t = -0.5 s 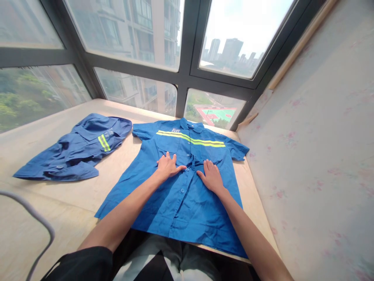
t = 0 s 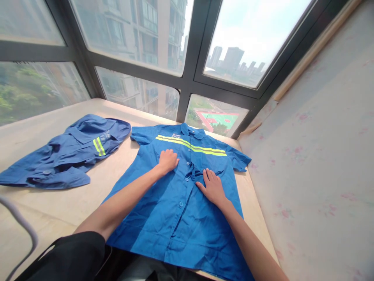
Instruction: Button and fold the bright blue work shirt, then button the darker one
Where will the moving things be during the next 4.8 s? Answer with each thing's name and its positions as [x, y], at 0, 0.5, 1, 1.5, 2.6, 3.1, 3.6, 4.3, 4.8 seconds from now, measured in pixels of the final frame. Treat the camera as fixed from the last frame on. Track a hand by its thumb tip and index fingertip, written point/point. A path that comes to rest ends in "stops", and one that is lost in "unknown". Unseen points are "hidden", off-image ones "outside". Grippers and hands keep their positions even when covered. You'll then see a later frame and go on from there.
left hand: [180, 159]/[175, 157] [189, 156]/[186, 148] [188, 154]/[185, 148] [181, 165]/[177, 157] [161, 173]/[154, 163] [161, 173]/[154, 162] [159, 167]/[154, 163] [187, 164]/[188, 163] [187, 166]/[187, 167]
right hand: [197, 182]/[204, 171] [198, 162]/[201, 158] [198, 157]/[203, 151] [198, 160]/[203, 154] [202, 161]/[209, 156] [203, 162]/[209, 157] [203, 164]/[208, 158] [203, 165]/[207, 159] [194, 167]/[193, 160]

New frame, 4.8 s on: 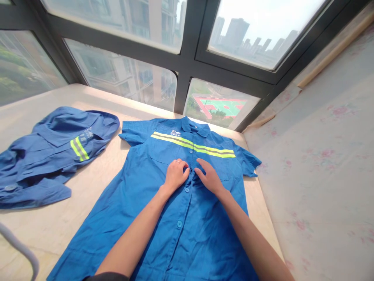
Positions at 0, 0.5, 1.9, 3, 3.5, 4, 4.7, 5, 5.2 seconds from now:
right hand: [196, 169]/[194, 160] [195, 174]/[190, 168] [200, 170]/[196, 166] [196, 170]/[192, 170] [193, 169]/[193, 170] [194, 167]/[189, 166] stops

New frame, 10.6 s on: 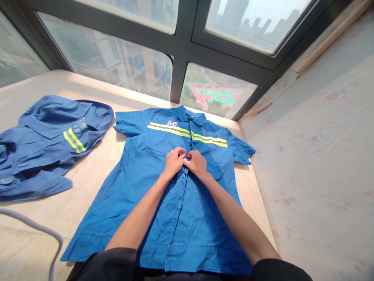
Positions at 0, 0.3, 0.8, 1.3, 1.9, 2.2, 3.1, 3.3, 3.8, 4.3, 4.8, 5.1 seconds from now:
bright blue work shirt with yellow stripes: [182, 179] [182, 179] [182, 179] [182, 179] [182, 179] [182, 179] [183, 179] [183, 179] [183, 179] [182, 188] [181, 200] [181, 201]
right hand: [184, 158]/[187, 158] [185, 159]/[188, 160] [186, 159]/[187, 159] [186, 159]/[186, 158] [187, 157]/[186, 158] [191, 153]/[188, 154] [194, 155]/[198, 145] [195, 155]/[199, 146] [195, 155]/[199, 146] [194, 164]/[199, 153] [194, 172]/[199, 160] [194, 172]/[198, 161]

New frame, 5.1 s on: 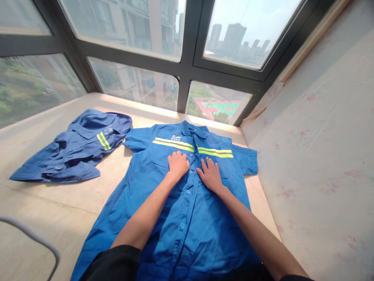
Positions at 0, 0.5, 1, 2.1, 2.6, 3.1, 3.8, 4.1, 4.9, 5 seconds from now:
left hand: [187, 160]/[185, 159] [189, 153]/[191, 154] [192, 157]/[193, 155] [192, 154]/[193, 156] [192, 152]/[193, 154] [192, 153]/[193, 151] [191, 153]/[193, 152] [191, 153]/[193, 153] [193, 156]/[193, 156] [192, 156]/[192, 155]
right hand: [198, 170]/[202, 160] [195, 155]/[189, 152] [196, 155]/[193, 156] [196, 154]/[196, 155] [195, 153]/[194, 153] stops

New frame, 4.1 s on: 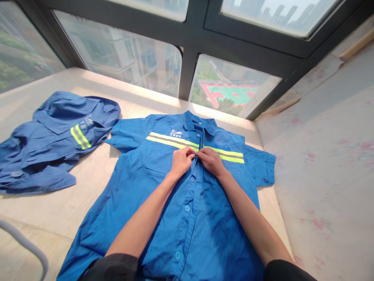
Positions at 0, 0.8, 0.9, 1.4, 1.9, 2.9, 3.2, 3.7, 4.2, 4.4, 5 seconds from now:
left hand: [193, 155]/[196, 154] [195, 159]/[195, 158] [195, 159]/[195, 157] [194, 159]/[195, 159] [194, 156]/[196, 157] [195, 156]/[198, 154] [196, 155]/[198, 154] [196, 156]/[197, 153] [201, 161]/[199, 157] [197, 160]/[198, 158] [195, 162]/[199, 156]

